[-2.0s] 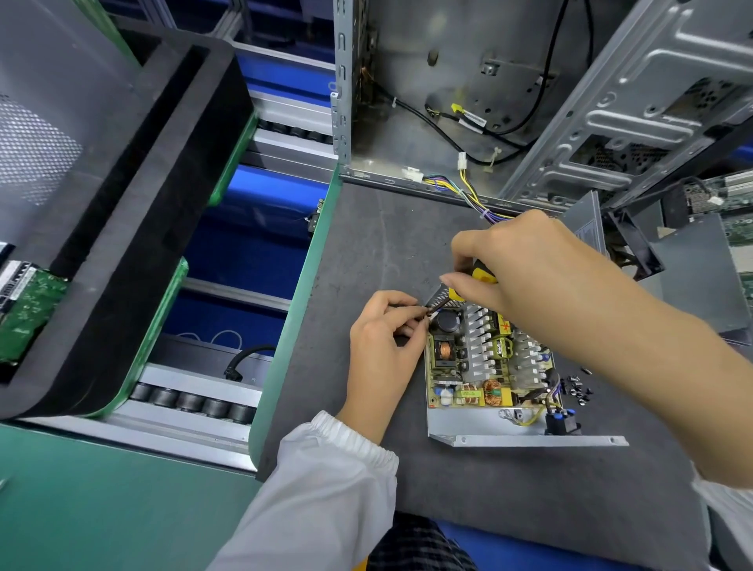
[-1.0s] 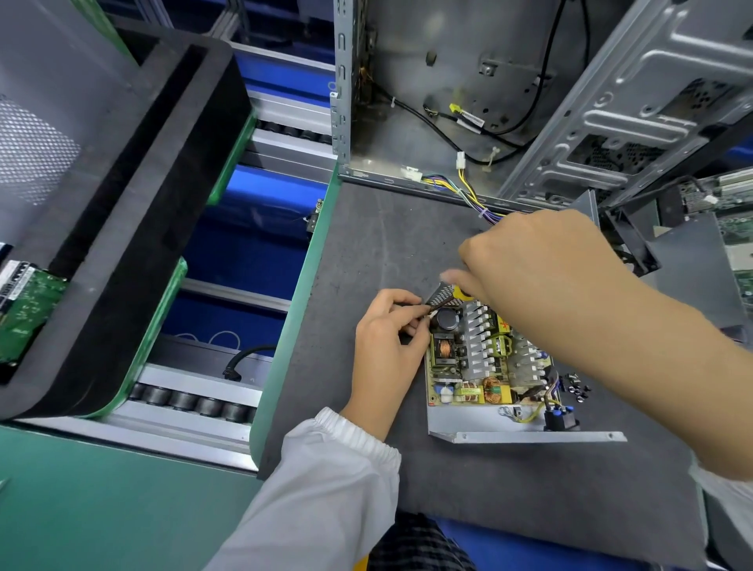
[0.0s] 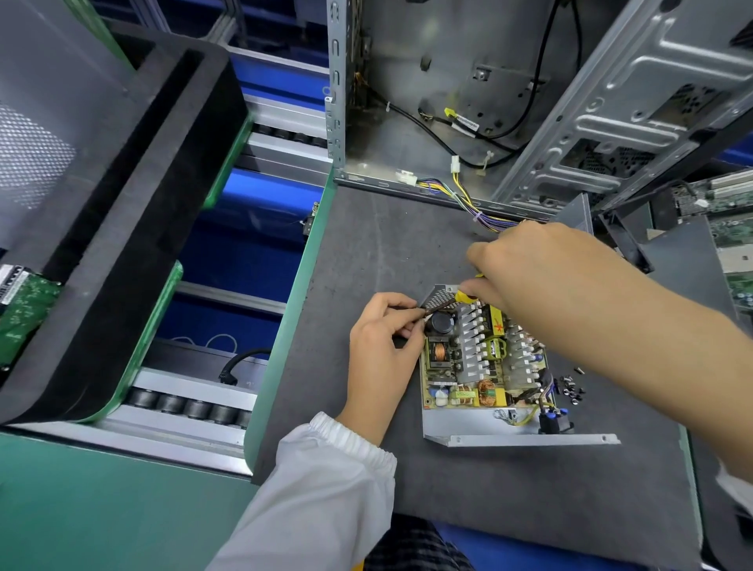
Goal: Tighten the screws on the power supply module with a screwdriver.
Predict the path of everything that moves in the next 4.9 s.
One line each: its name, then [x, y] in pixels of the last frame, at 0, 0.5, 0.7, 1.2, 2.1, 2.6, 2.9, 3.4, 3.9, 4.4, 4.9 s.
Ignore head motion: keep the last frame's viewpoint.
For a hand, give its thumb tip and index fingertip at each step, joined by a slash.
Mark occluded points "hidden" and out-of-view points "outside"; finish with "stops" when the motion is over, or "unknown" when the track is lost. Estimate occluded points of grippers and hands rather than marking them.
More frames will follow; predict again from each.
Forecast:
yellow and black screwdriver: [465, 295] [452, 285] [448, 286] [456, 302] [472, 289] [465, 291] [451, 303] [449, 298] [460, 297] [451, 294] [468, 299]
left hand: [417, 320]/[422, 308] [416, 319]/[423, 306] [416, 321]/[424, 306] [416, 319]/[419, 313] [417, 317]/[422, 310] [417, 319]/[423, 311] [417, 320]/[423, 309] [413, 321]/[422, 309] [417, 323]/[422, 312] [408, 325]/[412, 312] [481, 376]/[454, 346]
right hand: [458, 274]/[493, 274] [487, 268]/[452, 268] [479, 276]/[461, 272] [448, 271]/[497, 280] [459, 278]/[484, 263] [455, 278]/[475, 264] [454, 276]/[484, 276] [460, 278]/[467, 270] [468, 270]/[490, 281] [475, 273]/[478, 278] [469, 290]/[495, 278]

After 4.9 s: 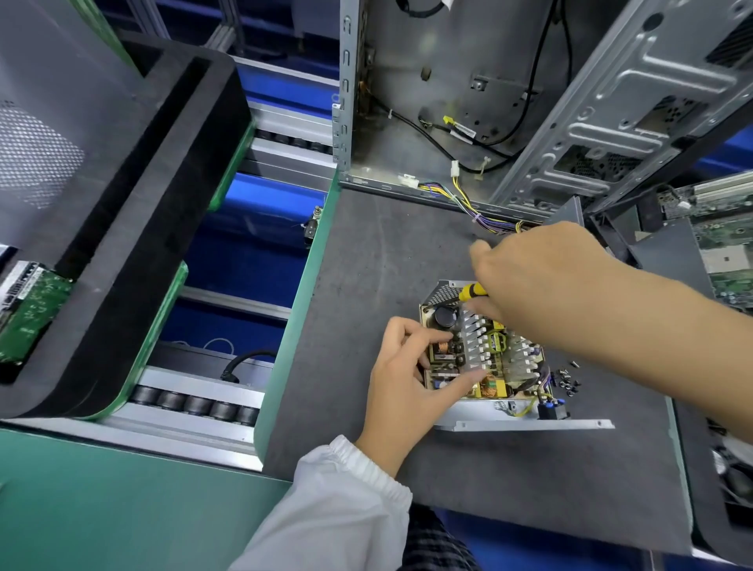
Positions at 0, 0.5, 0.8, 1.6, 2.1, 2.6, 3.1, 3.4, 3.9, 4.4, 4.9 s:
yellow and black screwdriver: [471, 292] [465, 295] [469, 289] [447, 293] [445, 289] [446, 291] [437, 299] [445, 287] [446, 291] [452, 279] [458, 265]
left hand: [483, 366]/[457, 339] [471, 372]/[456, 373] [470, 371]/[455, 376] [403, 323]/[402, 306] [411, 309]/[431, 298] [404, 314]/[429, 301] [403, 315]/[428, 302] [404, 316]/[427, 301] [405, 316]/[430, 301] [465, 291]/[456, 260] [457, 301]/[442, 268]
right hand: [472, 284]/[496, 272] [460, 263]/[504, 272] [474, 279]/[472, 253] [449, 260]/[462, 270] [444, 247]/[461, 257] [438, 254]/[451, 256] [471, 252]/[478, 270] [476, 247]/[469, 255] [459, 248]/[473, 261] [416, 259]/[442, 242] [438, 250]/[492, 258]

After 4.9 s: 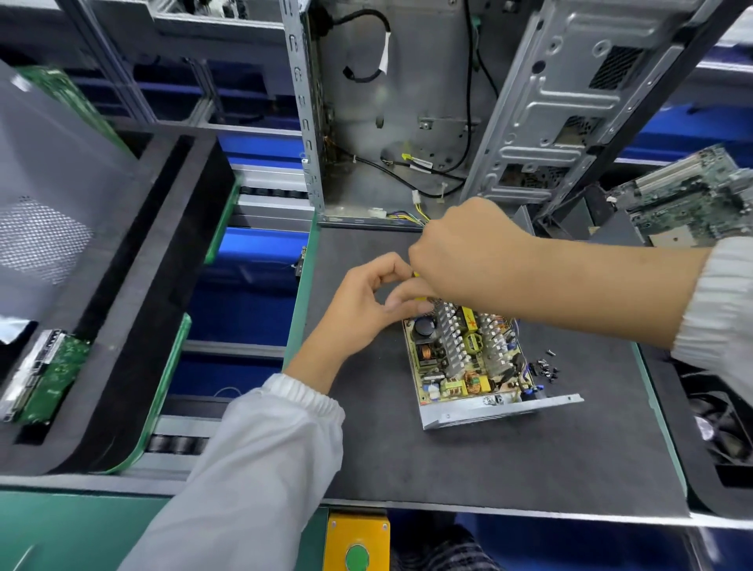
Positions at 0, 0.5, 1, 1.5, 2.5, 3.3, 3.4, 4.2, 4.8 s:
yellow and black screwdriver: [418, 277] [403, 286] [507, 286] [611, 286] [570, 255] [522, 263] [522, 262] [487, 290] [463, 375]
small metal screw: hidden hidden hidden hidden [428, 252] [418, 257] [421, 256] [405, 297] [423, 401]
left hand: [428, 309]/[412, 282] [422, 304]/[419, 298] [436, 307]/[434, 291] [588, 365]/[583, 362] [425, 257]/[430, 241] [412, 256]/[420, 247] [414, 254]/[421, 246] [399, 326]/[384, 302] [405, 397]/[416, 369]
right hand: [401, 267]/[442, 266] [422, 276]/[394, 263] [411, 262]/[417, 258] [635, 288]/[642, 291] [589, 257]/[569, 271] [534, 263]/[520, 271] [534, 262]/[520, 270] [496, 283]/[503, 305] [449, 376]/[465, 354]

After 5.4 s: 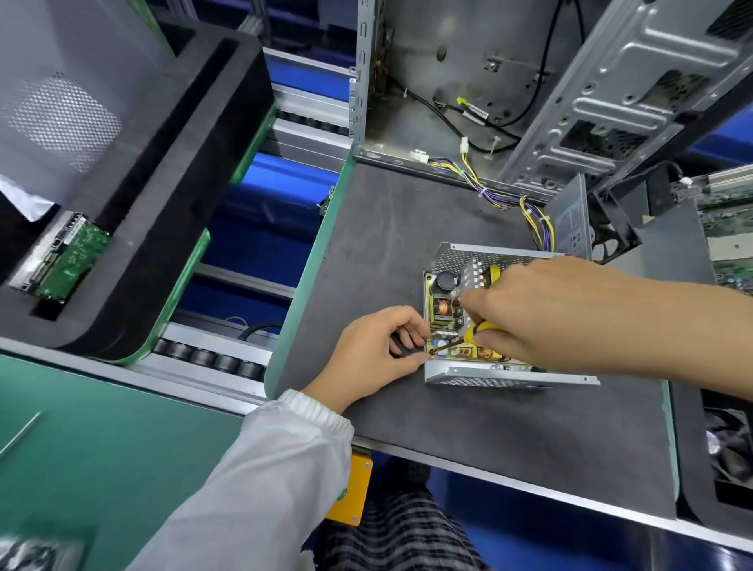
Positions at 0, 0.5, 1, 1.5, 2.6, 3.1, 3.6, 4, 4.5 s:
yellow and black screwdriver: [475, 334] [476, 334] [432, 301] [452, 323] [459, 316] [457, 316] [456, 332] [683, 252] [727, 309]
left hand: [425, 357]/[427, 340] [426, 356]/[429, 348] [429, 353]/[440, 349] [462, 336]/[474, 324] [463, 331]/[489, 305] [464, 345]/[491, 322] [453, 345]/[463, 339] [641, 301]/[632, 290] [567, 356]/[568, 346]
right hand: [466, 330]/[479, 310] [466, 326]/[477, 309] [469, 317]/[447, 317] [472, 301]/[438, 288] [490, 293]/[445, 277] [453, 300]/[470, 281] [459, 298]/[454, 289] [696, 260]/[729, 271] [722, 324]/outside

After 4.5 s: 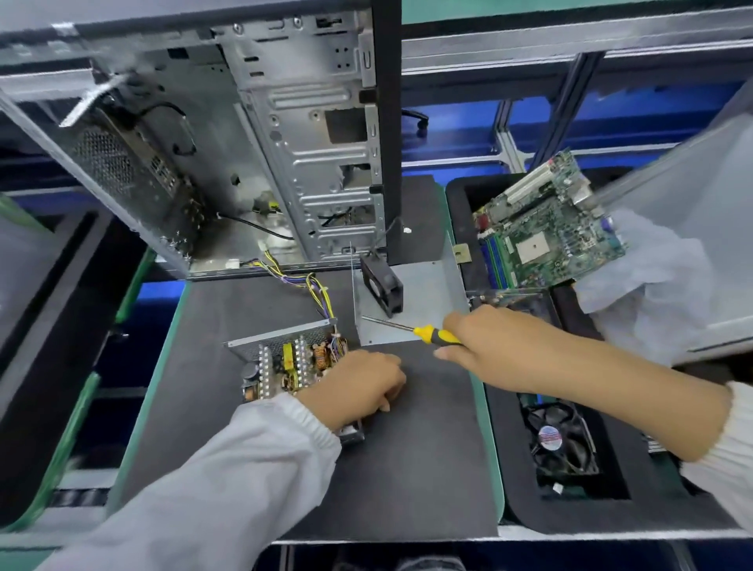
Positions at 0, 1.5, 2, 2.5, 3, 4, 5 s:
yellow and black screwdriver: [428, 334] [381, 295] [371, 282] [373, 371] [366, 384] [357, 386] [369, 344]
small metal screw: hidden [320, 295] [294, 290] [333, 393] [332, 405] [334, 405] [318, 369]
left hand: [385, 399]/[389, 388] [315, 299]/[317, 294] [308, 306]/[314, 278] [314, 304]/[301, 332] [312, 305]/[298, 335] [312, 306]/[298, 335] [325, 342]/[325, 331]
right hand: [433, 347]/[469, 348] [381, 304]/[396, 306] [374, 292]/[385, 290] [363, 372]/[380, 361] [376, 373]/[373, 370] [369, 371]/[371, 372] [358, 349]/[381, 342]

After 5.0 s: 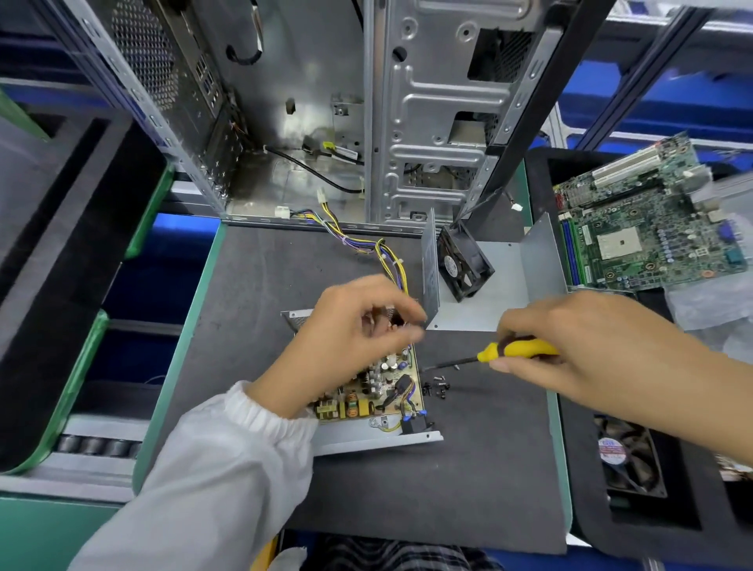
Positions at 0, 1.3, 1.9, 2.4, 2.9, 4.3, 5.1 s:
yellow and black screwdriver: [495, 351] [517, 320] [515, 318] [483, 386] [459, 387] [439, 365] [442, 375]
small metal screw: [424, 370] [412, 330] [413, 321] [426, 406] [417, 400] hidden hidden
left hand: [418, 331]/[420, 319] [407, 333]/[409, 322] [408, 345]/[410, 285] [384, 294]/[384, 288] [396, 304]/[390, 307] [453, 383]/[463, 355] [455, 392]/[463, 382]
right hand: [495, 361]/[498, 345] [527, 322]/[521, 328] [529, 310]/[535, 341] [468, 390]/[471, 362] [454, 381]/[466, 375] [456, 337]/[421, 323] [482, 357]/[422, 327]

